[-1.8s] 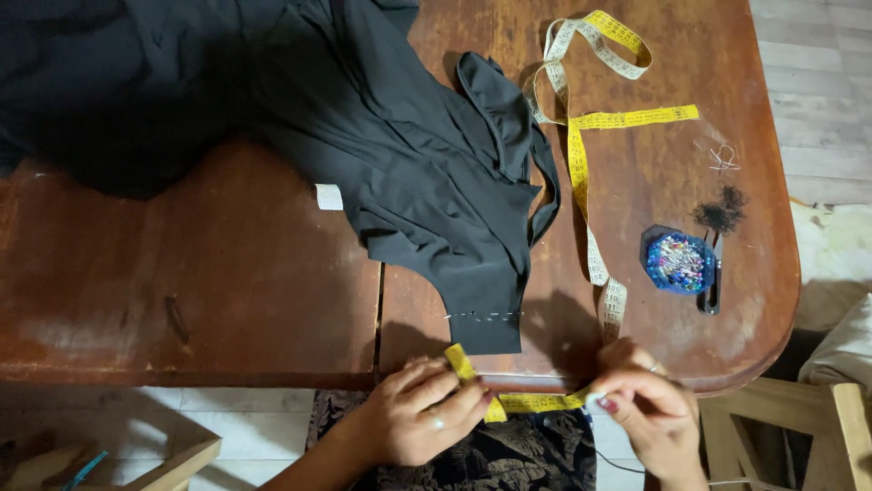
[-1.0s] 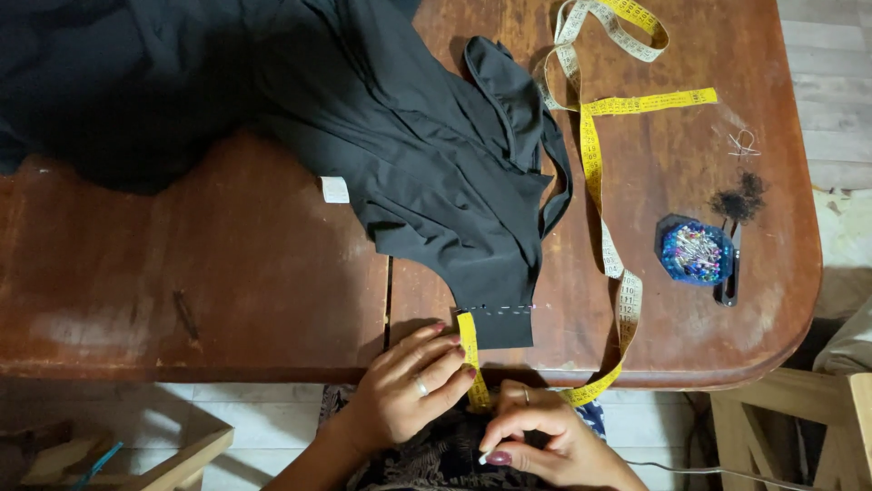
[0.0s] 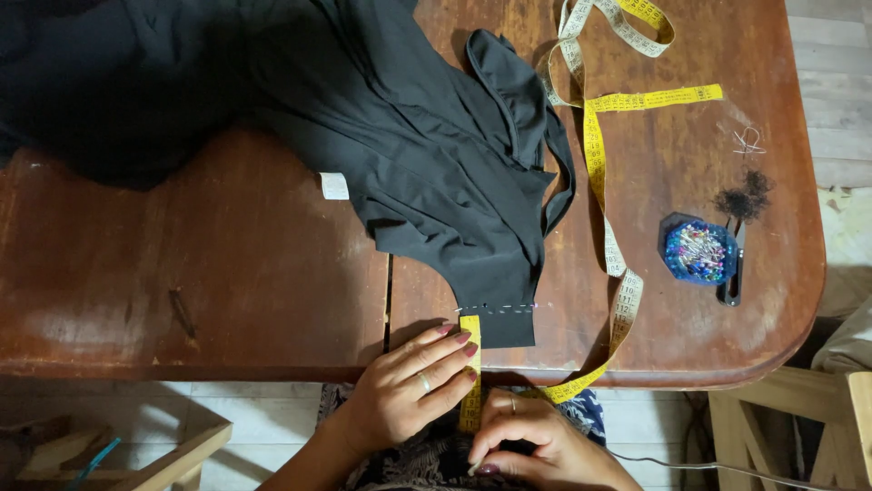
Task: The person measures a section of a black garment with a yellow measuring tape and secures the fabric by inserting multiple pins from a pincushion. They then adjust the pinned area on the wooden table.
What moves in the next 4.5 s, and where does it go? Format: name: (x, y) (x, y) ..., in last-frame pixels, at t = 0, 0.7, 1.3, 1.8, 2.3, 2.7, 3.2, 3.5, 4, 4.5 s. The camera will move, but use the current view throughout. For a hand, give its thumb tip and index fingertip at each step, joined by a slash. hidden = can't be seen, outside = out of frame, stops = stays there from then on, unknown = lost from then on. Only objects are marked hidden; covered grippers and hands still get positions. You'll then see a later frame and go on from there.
small white piece of tailor's chalk: (471, 471) (472, 471) (517, 435) (570, 356) hidden hidden hidden hidden hidden hidden
left hand: (468, 378)/(471, 375) (465, 377)/(472, 375) (462, 374)/(468, 372) (474, 375)/(471, 374) (464, 389)/(470, 363) (468, 391)/(469, 366) (470, 372)/(468, 375) (478, 354)/(468, 351) (476, 382)/(473, 349) (473, 396)/(471, 353)
right hand: (476, 458)/(469, 462) (477, 456)/(472, 464) (527, 434)/(517, 427) (582, 363)/(572, 347) (483, 328)/(476, 313) (487, 339)/(476, 326) (484, 337)/(474, 324) (484, 335)/(475, 322) (485, 334)/(473, 323) (490, 320)/(478, 307)

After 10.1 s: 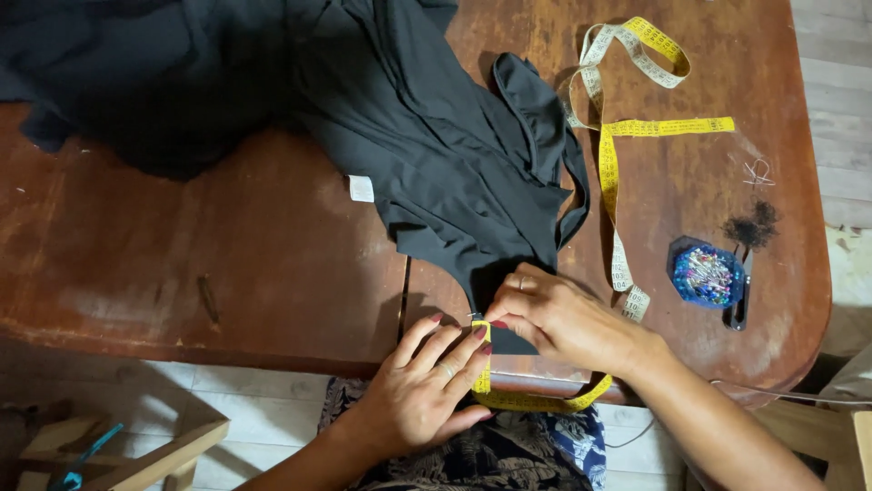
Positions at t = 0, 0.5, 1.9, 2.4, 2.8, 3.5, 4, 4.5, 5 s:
yellow and white measuring tape: (620, 271) (621, 271) (620, 271) (621, 271) (622, 271) (620, 249) stops
left hand: (496, 410)/(487, 352) (497, 409)/(485, 352) (499, 410)/(486, 350) (499, 408)/(486, 351) (491, 397)/(486, 353) (508, 382)/(510, 364) (498, 374)/(507, 362) (498, 368)/(508, 359) (492, 373)/(510, 360)
right hand: (492, 328)/(488, 320) (484, 327)/(482, 321) (492, 327)/(487, 322) (489, 328)/(485, 320) (495, 328)/(489, 321) (587, 305)/(582, 291) (583, 313)/(576, 301) stops

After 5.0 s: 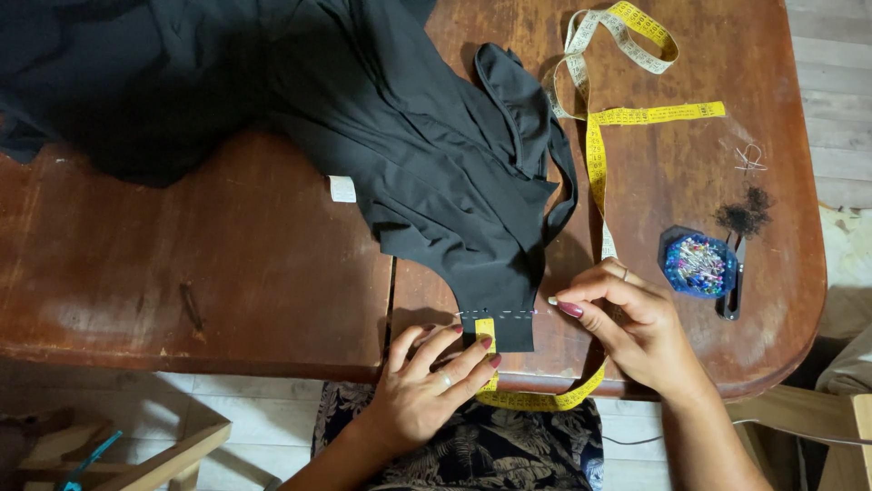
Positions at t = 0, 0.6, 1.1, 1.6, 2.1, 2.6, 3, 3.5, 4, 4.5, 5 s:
yellow and white measuring tape: (608, 247) (608, 246) (611, 262) (609, 264) (610, 265) (611, 265) (610, 264) (610, 264) (603, 226) (609, 238) (609, 239)
small white piece of tailor's chalk: (552, 300) (550, 301) (519, 309) hidden hidden hidden hidden hidden (547, 287) (555, 299) (553, 302)
left hand: (481, 373)/(498, 359) (484, 372)/(496, 359) (480, 373)/(496, 359) (481, 372)/(494, 361) (485, 374)/(493, 360) (486, 375)/(494, 361) (485, 374)/(493, 361) (482, 375)/(494, 361) (490, 376)/(497, 360) (500, 368)/(514, 359) (498, 371)/(512, 359)
right hand: (569, 309)/(560, 297) (567, 309)/(558, 297) (533, 319)/(519, 308) (489, 329)/(483, 318) (483, 328)/(482, 322) (488, 329)/(484, 322) (481, 326)/(480, 320) (488, 327)/(486, 321) (562, 295)/(548, 285) (574, 304)/(559, 299) (569, 306)/(557, 300)

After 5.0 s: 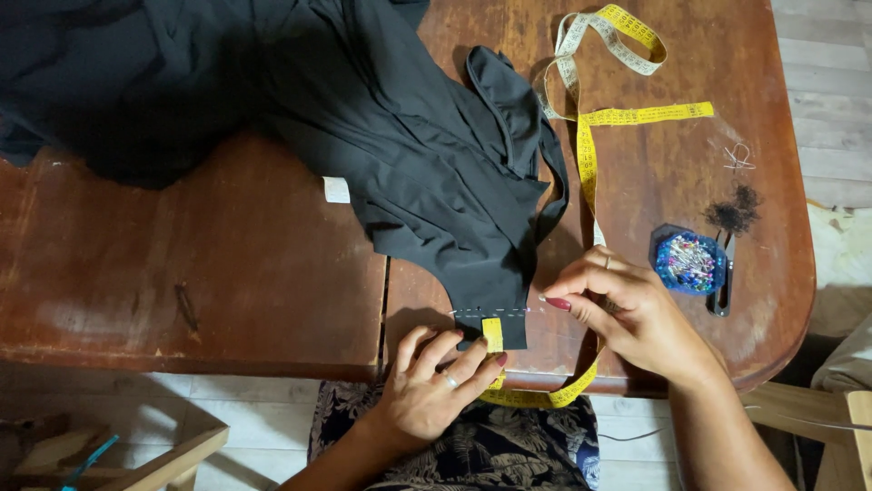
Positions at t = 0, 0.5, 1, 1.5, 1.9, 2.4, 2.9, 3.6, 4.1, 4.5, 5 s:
yellow and white measuring tape: (598, 236) (598, 238) (599, 240) (601, 249) (603, 259) (602, 261) (602, 262) (603, 262) (601, 241) stops
small white piece of tailor's chalk: (542, 299) (537, 299) (534, 302) (524, 305) (514, 313) hidden hidden hidden (540, 302) stops
left hand: (490, 368)/(503, 356) (486, 365)/(505, 354) (486, 365)/(505, 354) (487, 366)/(504, 355) (488, 367)/(504, 356) (487, 369)/(504, 356) (485, 369)/(504, 358) (482, 369)/(502, 359) (500, 372)/(510, 362) (513, 364)/(513, 359) (497, 365)/(516, 358)
right hand: (558, 303)/(547, 297) (554, 304)/(542, 298) (548, 307)/(537, 299) (537, 312)/(524, 305) (528, 318)/(515, 310) (494, 325)/(489, 318) (492, 325)/(490, 317) (490, 324)/(487, 317) (553, 309)/(544, 302) (552, 312)/(542, 307) (551, 312)/(538, 307)

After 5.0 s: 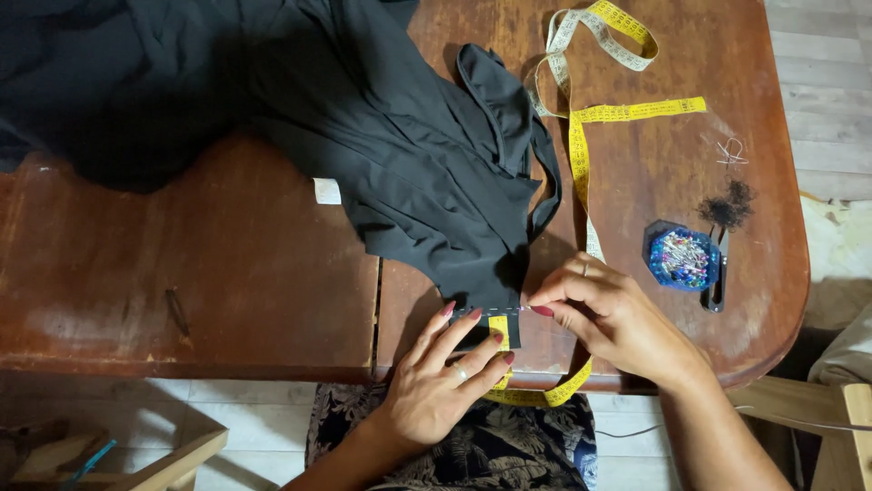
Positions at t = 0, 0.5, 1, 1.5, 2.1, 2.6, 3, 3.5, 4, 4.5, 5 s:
yellow and white measuring tape: (594, 243) (594, 245) (594, 253) (594, 260) (592, 259) (593, 259) (594, 260) (594, 260) (594, 262) (618, 267) (641, 164)
small white piece of tailor's chalk: (527, 306) (526, 305) (518, 310) hidden hidden hidden hidden hidden (616, 302) (663, 324) (646, 310)
left hand: (490, 365)/(509, 358) (489, 365)/(510, 356) (492, 364)/(508, 357) (493, 369)/(507, 359) (483, 370)/(507, 357) (490, 371)/(504, 358) (487, 369)/(505, 359) (490, 370)/(504, 359) (500, 376)/(505, 362) (476, 374)/(501, 350) outside
right hand: (542, 311)/(530, 306) (539, 311)/(527, 306) (530, 315)/(519, 308) (500, 321)/(500, 317) (498, 323)/(501, 319) (492, 322)/(493, 317) (494, 322)/(499, 320) (491, 325)/(494, 320) (636, 312)/(624, 300) (682, 340)/(675, 327) (656, 330)/(656, 318)

